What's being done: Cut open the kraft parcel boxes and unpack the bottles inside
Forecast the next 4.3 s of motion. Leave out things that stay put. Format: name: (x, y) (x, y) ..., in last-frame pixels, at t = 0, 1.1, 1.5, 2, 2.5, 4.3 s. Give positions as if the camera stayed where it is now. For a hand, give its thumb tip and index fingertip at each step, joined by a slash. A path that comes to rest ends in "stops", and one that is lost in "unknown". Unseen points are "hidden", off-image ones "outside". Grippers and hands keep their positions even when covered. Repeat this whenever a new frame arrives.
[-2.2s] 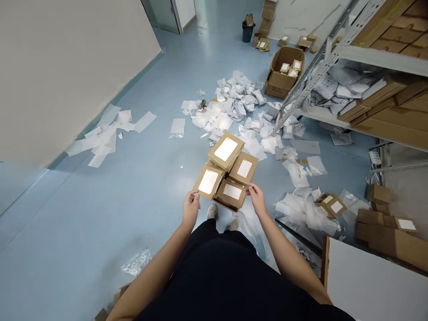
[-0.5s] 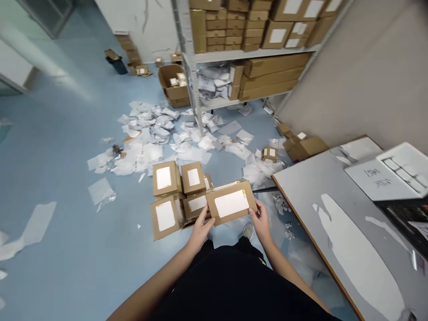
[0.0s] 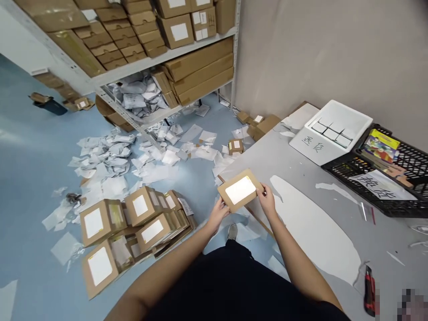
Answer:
kraft parcel box with white label: (239, 190) (253, 170) stops
kraft parcel box with white label: (97, 221) (97, 221) (97, 221) (99, 222) (99, 212) (274, 188)
left hand: (231, 207)/(225, 193) (186, 224)/(188, 218) (84, 271)/(93, 264) (67, 244)/(71, 240) (73, 237)/(71, 228) (254, 207)/(256, 198)
right hand: (257, 189)/(258, 184) (217, 195)/(217, 190) (123, 227)/(128, 223) (94, 226)/(102, 220) (88, 225)/(95, 215) (281, 203)/(286, 198)

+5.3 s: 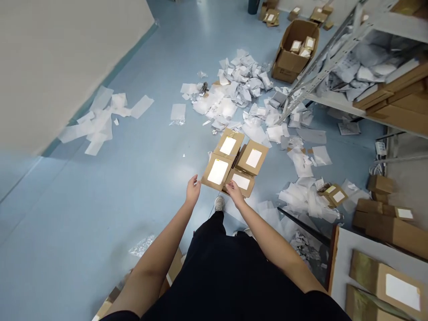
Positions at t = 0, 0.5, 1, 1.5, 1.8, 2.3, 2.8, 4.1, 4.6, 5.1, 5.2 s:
taped kraft parcel box with white label: (217, 171) (218, 171) (247, 197) (304, 253) (330, 282) outside outside outside outside outside outside
left hand: (199, 181)/(198, 175) (208, 176)/(209, 171) (235, 209)/(233, 197) (297, 272)/(289, 250) (320, 300)/(314, 272) outside/(327, 306) outside outside outside outside outside
right hand: (227, 185)/(228, 180) (220, 179)/(222, 178) (252, 212)/(253, 201) (319, 284)/(313, 262) (343, 319)/(336, 293) outside outside outside outside outside outside

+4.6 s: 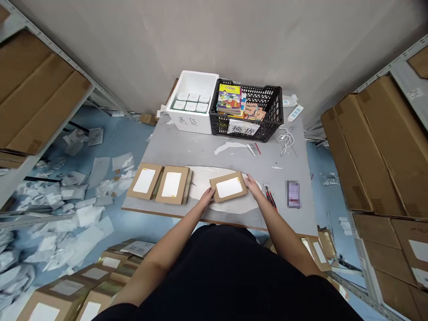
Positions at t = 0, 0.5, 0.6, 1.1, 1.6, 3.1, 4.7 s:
taped kraft parcel box with white label: (228, 186) (237, 187) (237, 188) (235, 193) (232, 200) (233, 192) (233, 192)
left hand: (214, 188)/(214, 187) (215, 179)/(222, 180) (216, 181)/(222, 182) (219, 182)/(221, 180) (220, 187)/(221, 186) (220, 196)/(217, 187) (220, 196)/(217, 191)
right hand: (245, 179)/(244, 175) (260, 188)/(255, 185) (261, 191)/(257, 187) unknown

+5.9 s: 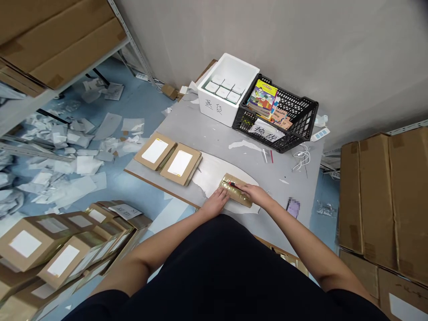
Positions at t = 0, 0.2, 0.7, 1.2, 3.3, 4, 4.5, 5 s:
red and black utility knife: (239, 189) (239, 188) (238, 188) (247, 194) (269, 212) (269, 214) (269, 216) (268, 220)
left hand: (223, 205)/(232, 196) (223, 205)/(232, 196) (223, 204)/(232, 196) (222, 204)/(230, 195) (233, 200)/(245, 185) stops
right hand: (242, 193)/(235, 185) (242, 193)/(235, 186) (242, 194)/(234, 186) (257, 199)/(244, 192) (260, 218)/(264, 208) (259, 222)/(264, 209) (259, 225)/(263, 212) (258, 229)/(262, 215)

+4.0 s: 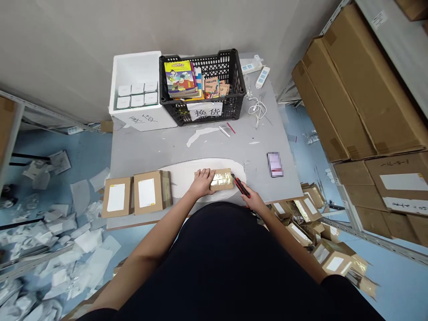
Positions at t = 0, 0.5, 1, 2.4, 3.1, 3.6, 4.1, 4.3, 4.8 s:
red and black utility knife: (241, 186) (242, 189) (244, 192) (242, 186) (241, 196) (249, 191) (231, 164) (221, 156) (239, 171)
left hand: (214, 191)/(215, 171) (214, 192)/(215, 171) (213, 192)/(215, 172) (213, 192)/(215, 172) (213, 192)/(215, 172) (217, 191)/(215, 170) (216, 184)/(208, 173) (211, 186)/(205, 175) (208, 187)/(201, 169)
right hand: (242, 196)/(242, 182) (243, 199)/(242, 184) (244, 203)/(243, 188) (243, 195)/(243, 182) (241, 205)/(242, 190) (247, 201)/(252, 189) (228, 171)/(229, 165) (221, 165)/(222, 158) (235, 177)/(237, 171)

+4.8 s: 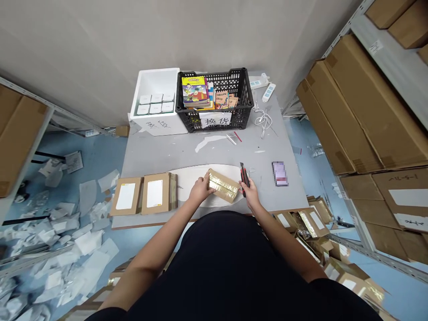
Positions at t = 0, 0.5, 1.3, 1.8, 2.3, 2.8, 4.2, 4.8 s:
red and black utility knife: (245, 177) (247, 180) (247, 189) (247, 194) stops
left hand: (214, 191)/(208, 173) (215, 199)/(221, 179) (219, 199)/(224, 179) stops

